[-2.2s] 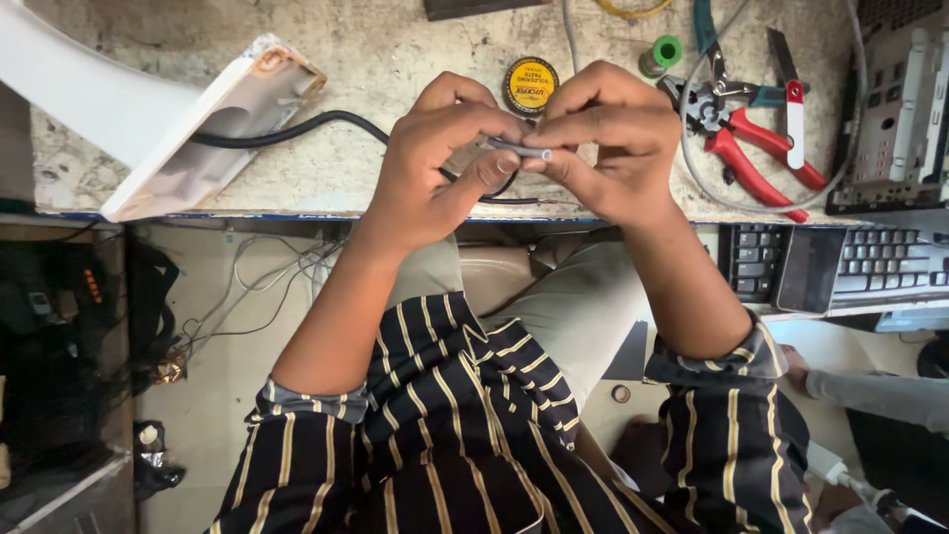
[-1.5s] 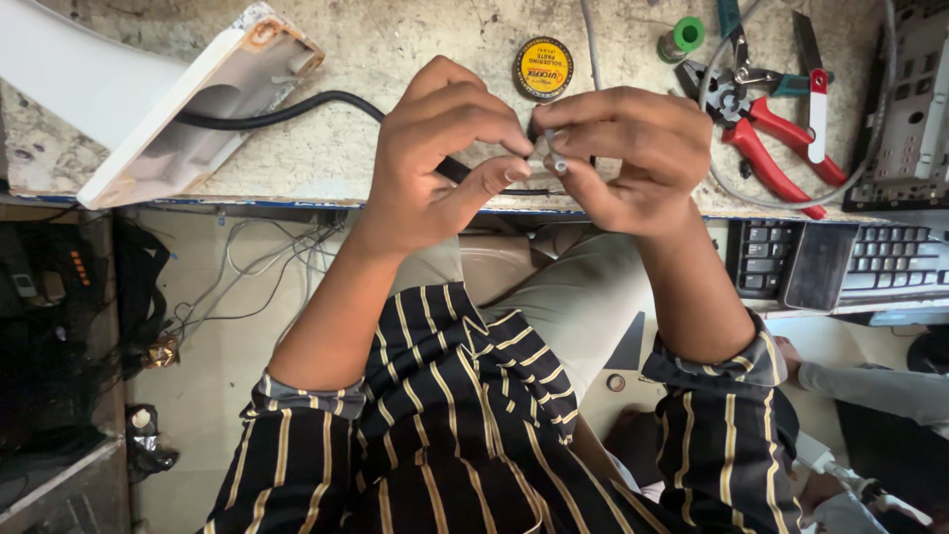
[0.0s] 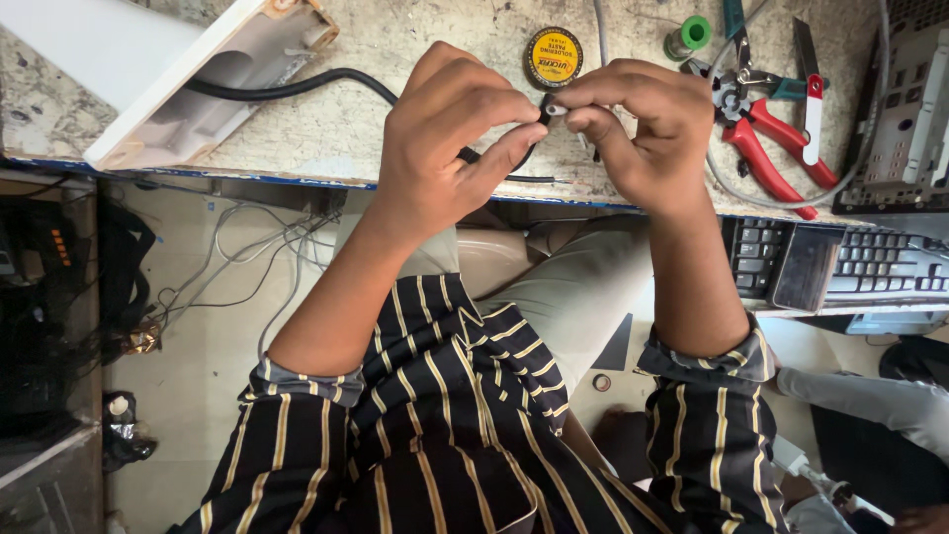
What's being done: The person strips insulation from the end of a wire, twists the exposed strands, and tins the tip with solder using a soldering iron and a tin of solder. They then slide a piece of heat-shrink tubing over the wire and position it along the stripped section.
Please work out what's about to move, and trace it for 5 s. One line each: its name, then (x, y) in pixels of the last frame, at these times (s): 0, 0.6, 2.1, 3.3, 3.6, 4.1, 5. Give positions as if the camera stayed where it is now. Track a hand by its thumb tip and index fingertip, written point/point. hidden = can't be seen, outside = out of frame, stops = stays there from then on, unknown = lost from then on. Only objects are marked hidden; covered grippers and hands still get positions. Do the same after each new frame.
short grey tubing sleeve: (553, 108) (549, 115) (545, 122) (559, 120) (565, 130) (547, 137) (547, 124)
red and white blade knife: (813, 92) (813, 92) (813, 92) (813, 92) (813, 92) (813, 92) (701, 114)
left hand: (543, 135)/(528, 114) (539, 129)/(528, 111) (519, 131)/(516, 131) (545, 135)/(533, 120) (548, 138)/(536, 119) (551, 150)/(546, 118) (561, 136)/(555, 113)
right hand: (568, 108)/(573, 99) (558, 116)/(563, 102) (555, 131)/(561, 111) (568, 118)/(578, 104) (566, 119)/(576, 111) (562, 123)/(561, 118) (831, 70)/(857, 54)

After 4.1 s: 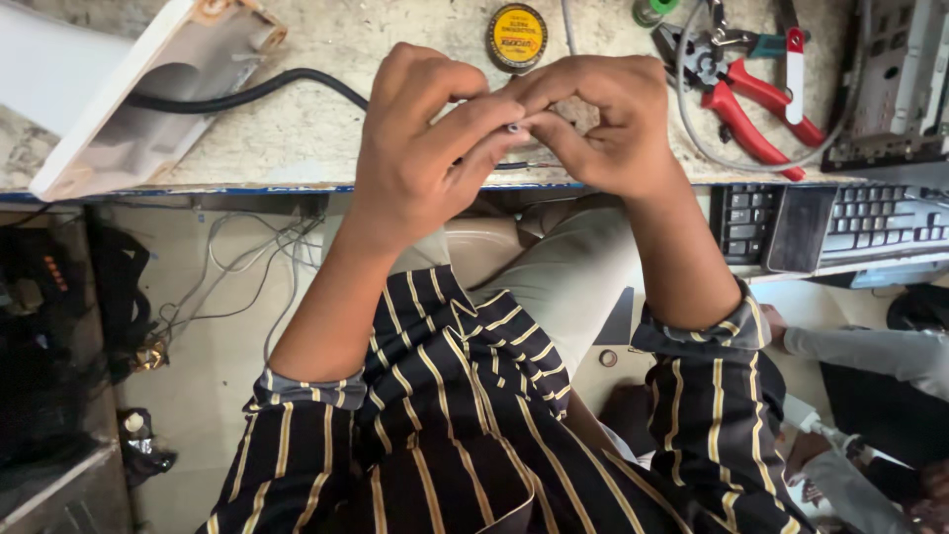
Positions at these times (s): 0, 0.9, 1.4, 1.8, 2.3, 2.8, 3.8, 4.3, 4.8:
short grey tubing sleeve: (515, 126) (511, 114) (533, 112) (537, 119) (537, 119) (528, 120) (538, 128) (542, 136) (539, 122)
red and white blade knife: (795, 49) (654, 91) (585, 112) (578, 116) (572, 111) (568, 110) (560, 108) (653, 79) (739, 52)
left hand: (519, 139)/(509, 108) (527, 125)/(518, 102) (549, 125)/(543, 101) (547, 133)/(545, 112) (545, 133)/(543, 114) (541, 131)/(534, 118) (551, 140)/(547, 123) (544, 140)/(544, 122) (539, 133)/(552, 120)
right hand: (530, 110)/(528, 105) (808, 26)/(833, 7) (615, 110)/(611, 95) (600, 116)/(604, 100) (599, 115)/(601, 99) (589, 119)/(580, 120) (599, 112)/(591, 105) (583, 128)/(576, 132) (838, 8)/(837, 0)

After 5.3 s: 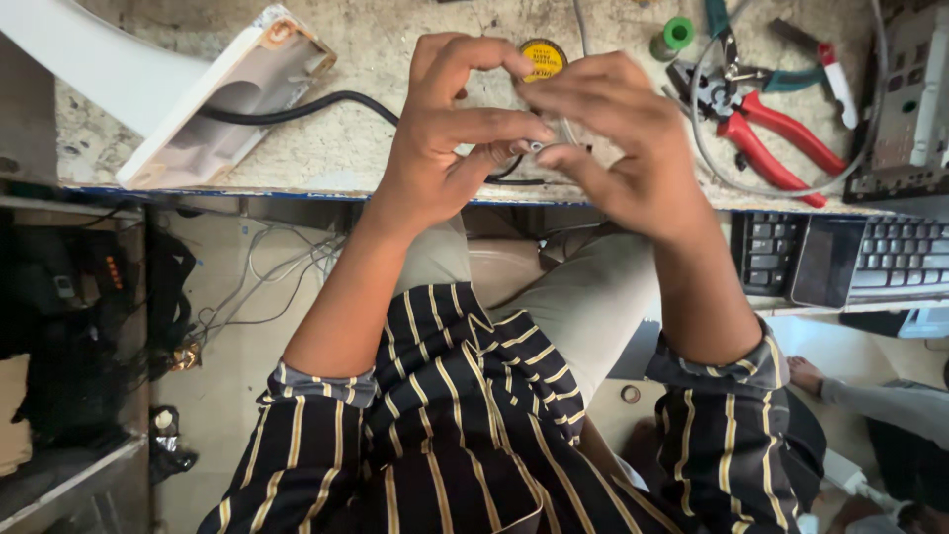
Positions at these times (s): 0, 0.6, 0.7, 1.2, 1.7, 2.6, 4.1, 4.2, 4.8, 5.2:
short grey tubing sleeve: (534, 147) (613, 129) (617, 126) (612, 122) (619, 105) (622, 103) (626, 123) stops
black cable with stripped lead: (380, 108) (380, 108) (380, 108) (382, 95) (400, 89) (402, 96) (401, 104) stops
left hand: (516, 144)/(543, 133) (545, 187)/(536, 150) (539, 186)/(533, 159) (530, 136)/(529, 122) (570, 109)/(562, 97) (575, 123)/(566, 99) (555, 128)/(568, 117) stops
right hand: (547, 160)/(546, 105) (619, 140)/(622, 121) (624, 136)/(629, 118) (618, 131)/(622, 114) (633, 111)/(630, 96) (639, 103)/(640, 102) (631, 129)/(631, 113) (631, 128)/(630, 110) (628, 125)/(636, 109) (629, 126)/(637, 107)

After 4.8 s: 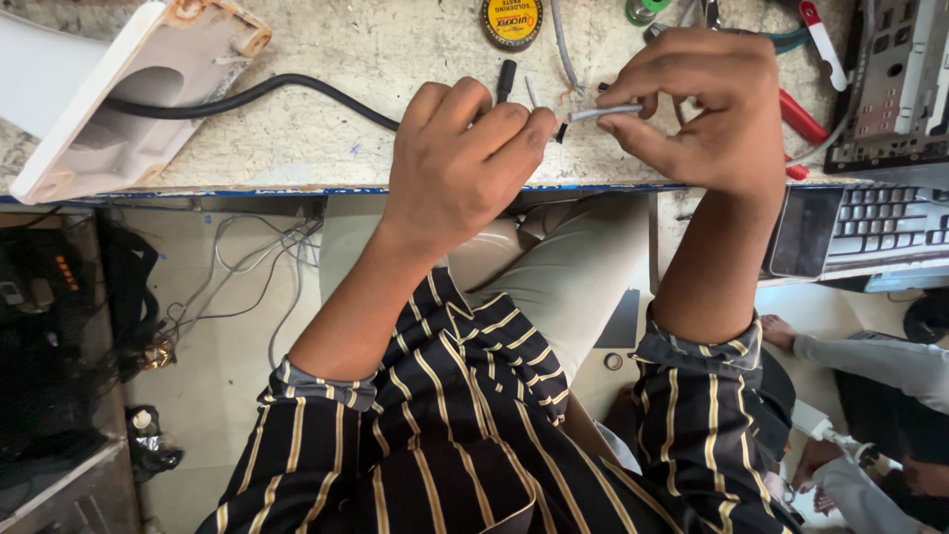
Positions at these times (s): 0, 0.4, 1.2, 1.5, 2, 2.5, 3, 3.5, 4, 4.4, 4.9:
short grey tubing sleeve: (605, 111) (602, 111) (597, 122) (593, 120) (582, 108) (576, 110) (568, 118) (554, 116) (543, 108) (534, 109) (542, 98)
black cable with stripped lead: (356, 105) (354, 108) (354, 117) (354, 116) (352, 107) (350, 108) (348, 111) (342, 109) (333, 104) (323, 98) (321, 96)
left hand: (528, 128)/(541, 116) (526, 130)/(539, 121) (529, 135)/(542, 125) (530, 130)/(539, 124) (530, 126)/(541, 111) (544, 135)/(539, 113) (547, 137)/(538, 119) (540, 143)/(523, 112) (512, 132)/(509, 111) (488, 133)/(494, 115) (483, 132)/(495, 114)
right hand: (604, 117)/(612, 100) (605, 118)/(614, 97) (595, 125)/(603, 107) (592, 126)/(602, 111) (586, 105)/(600, 97) (582, 114)/(599, 103) (576, 124)/(587, 106) (562, 116)/(575, 106) (551, 111)/(566, 91) (538, 111)/(556, 98) (531, 101)/(551, 94)

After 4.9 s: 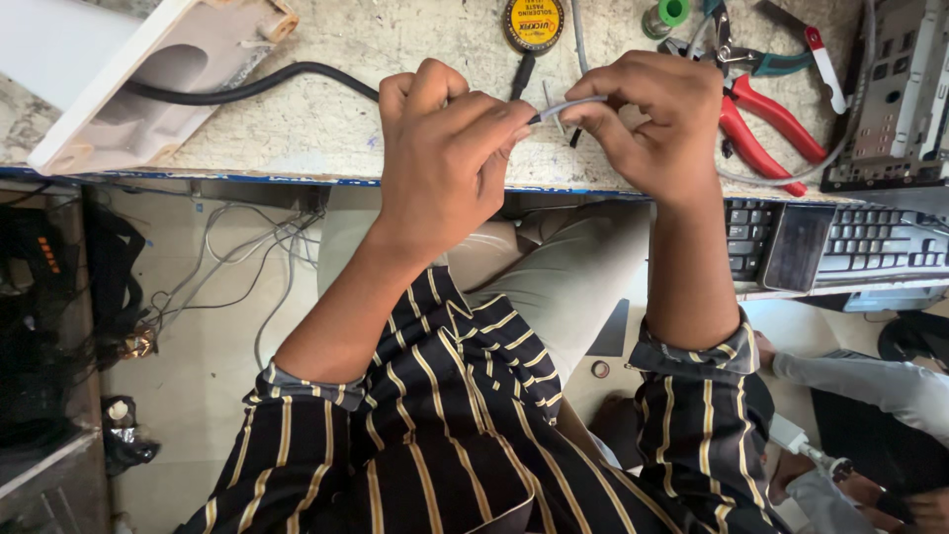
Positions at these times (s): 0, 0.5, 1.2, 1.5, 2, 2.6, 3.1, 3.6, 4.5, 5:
short grey tubing sleeve: (571, 104) (560, 122) (554, 116) (552, 117) (558, 121) (542, 126) (638, 93) (643, 98) (612, 96) (620, 111)
black cable with stripped lead: (360, 88) (361, 86) (359, 87) (360, 86) (359, 85) (358, 85) (356, 87) (375, 92) (377, 100) (377, 100)
left hand: (513, 133)/(528, 116) (510, 138)/(527, 121) (514, 131)/(525, 117) (507, 135)/(526, 116) (496, 133)/(518, 111) (503, 135)/(522, 117) (515, 129)/(525, 107) (594, 125)/(623, 90) (589, 110)/(610, 94) (615, 124)/(607, 108)
right hand: (559, 107)/(579, 101) (566, 120)/(584, 114) (563, 117)/(573, 111) (559, 123)/(571, 109) (550, 129)/(562, 116) (537, 129)/(551, 115) (613, 101)/(643, 83) (622, 105)/(644, 82) (618, 95)/(655, 111) (623, 109)/(670, 138)

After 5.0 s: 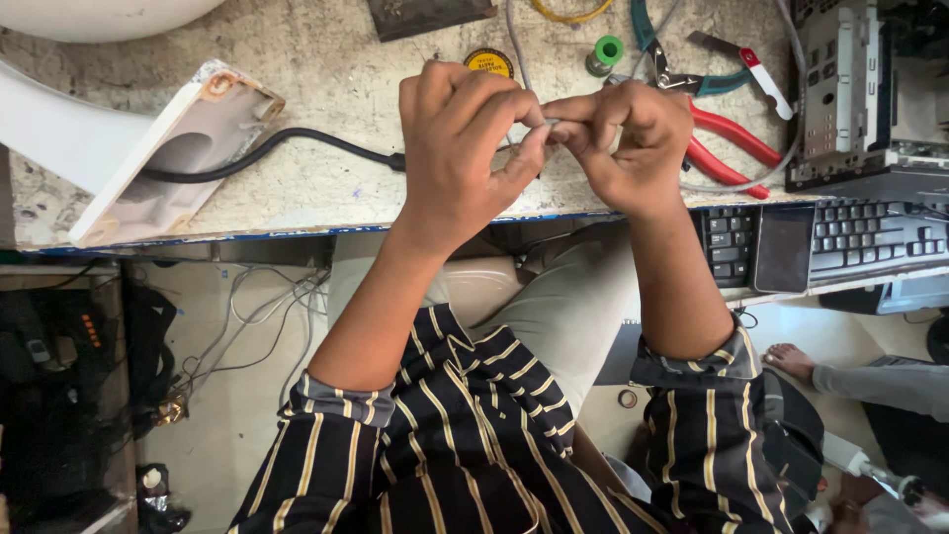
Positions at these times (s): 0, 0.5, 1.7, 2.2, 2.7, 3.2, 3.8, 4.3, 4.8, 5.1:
short grey tubing sleeve: (552, 122) (543, 121) (546, 137) (534, 148) (467, 130) (272, 90) (300, 77) (339, 74) stops
yellow-handled soldering iron: hidden hidden hidden hidden hidden hidden (663, 1) (621, 24) (590, 16) (585, 18)
left hand: (546, 134)/(531, 119) (546, 132)/(523, 118) (540, 149)/(530, 120) (530, 156)/(533, 132) (478, 142)/(467, 115) (295, 102)/(262, 75) (317, 85)/(279, 62) (352, 88)/(315, 57) (348, 90)/(309, 62) (348, 89)/(309, 63)
right hand: (559, 121)/(605, 142) (554, 122)/(608, 151) (553, 129)/(604, 126) (541, 142)/(591, 141) (542, 87)/(560, 69) outside outside (726, 33)/outside (687, 27)/outside (682, 24)/outside

